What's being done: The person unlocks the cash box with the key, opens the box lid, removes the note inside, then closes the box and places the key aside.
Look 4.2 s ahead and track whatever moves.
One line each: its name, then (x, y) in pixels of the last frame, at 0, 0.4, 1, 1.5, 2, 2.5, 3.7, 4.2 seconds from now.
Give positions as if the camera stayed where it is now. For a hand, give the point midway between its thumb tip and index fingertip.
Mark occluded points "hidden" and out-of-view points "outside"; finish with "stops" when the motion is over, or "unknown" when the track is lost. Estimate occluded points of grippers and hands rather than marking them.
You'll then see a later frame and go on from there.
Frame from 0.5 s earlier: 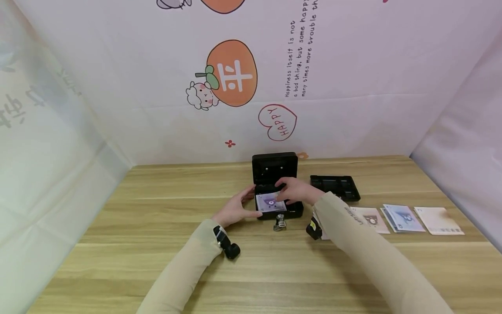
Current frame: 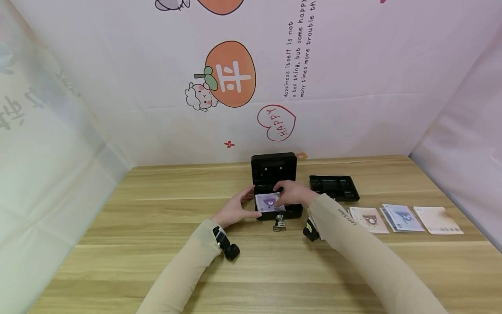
purple folded play banknote: (270, 202) (269, 203) (269, 203) (269, 202) (268, 202) (266, 202) (272, 196) (284, 203)
right hand: (278, 198) (277, 199) (276, 197) (276, 196) (277, 194) (277, 196) (285, 191) (297, 198)

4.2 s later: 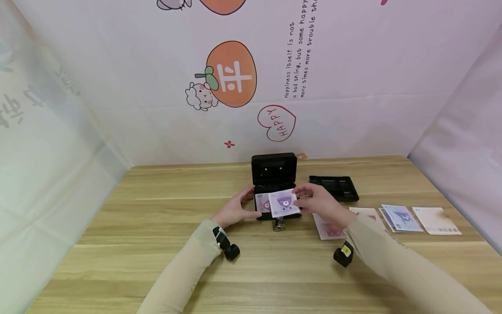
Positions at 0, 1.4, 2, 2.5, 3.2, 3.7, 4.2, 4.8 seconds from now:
purple folded play banknote: (284, 203) (340, 251) (346, 258) stops
right hand: (297, 198) (350, 240) (355, 249) (354, 250) (355, 247) (347, 230) (324, 222) (298, 199)

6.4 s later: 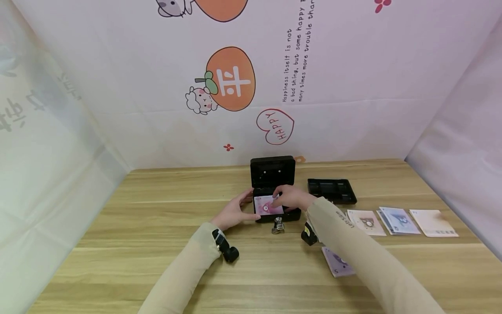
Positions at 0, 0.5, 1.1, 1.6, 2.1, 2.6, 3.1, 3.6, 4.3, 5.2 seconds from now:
pink folded play banknote with bear: (268, 205) (268, 205) (268, 204) (268, 202) (270, 196) (276, 198) (290, 202) (309, 208) (337, 217) (382, 251)
right hand: (276, 202) (276, 203) (277, 202) (276, 203) (279, 196) (286, 198) (300, 202) (318, 209) (346, 219) (392, 251)

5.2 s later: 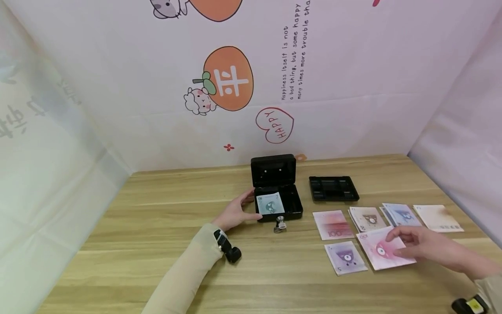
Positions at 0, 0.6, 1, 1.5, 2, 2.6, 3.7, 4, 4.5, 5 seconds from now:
right hand: (395, 248) (399, 255) (399, 257) (401, 256) (391, 231) (354, 211) (289, 189) (284, 193) (280, 200) (280, 200)

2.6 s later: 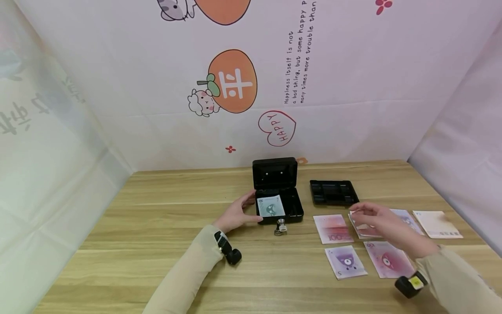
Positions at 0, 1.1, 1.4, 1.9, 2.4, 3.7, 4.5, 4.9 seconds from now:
green folded play banknote: (271, 207) (271, 207) (271, 207) (271, 207) (271, 207) (268, 206) (273, 197) (279, 200)
right hand: (355, 215) (291, 192) (285, 196) (281, 202) (281, 203) (279, 199) (285, 189) (291, 191)

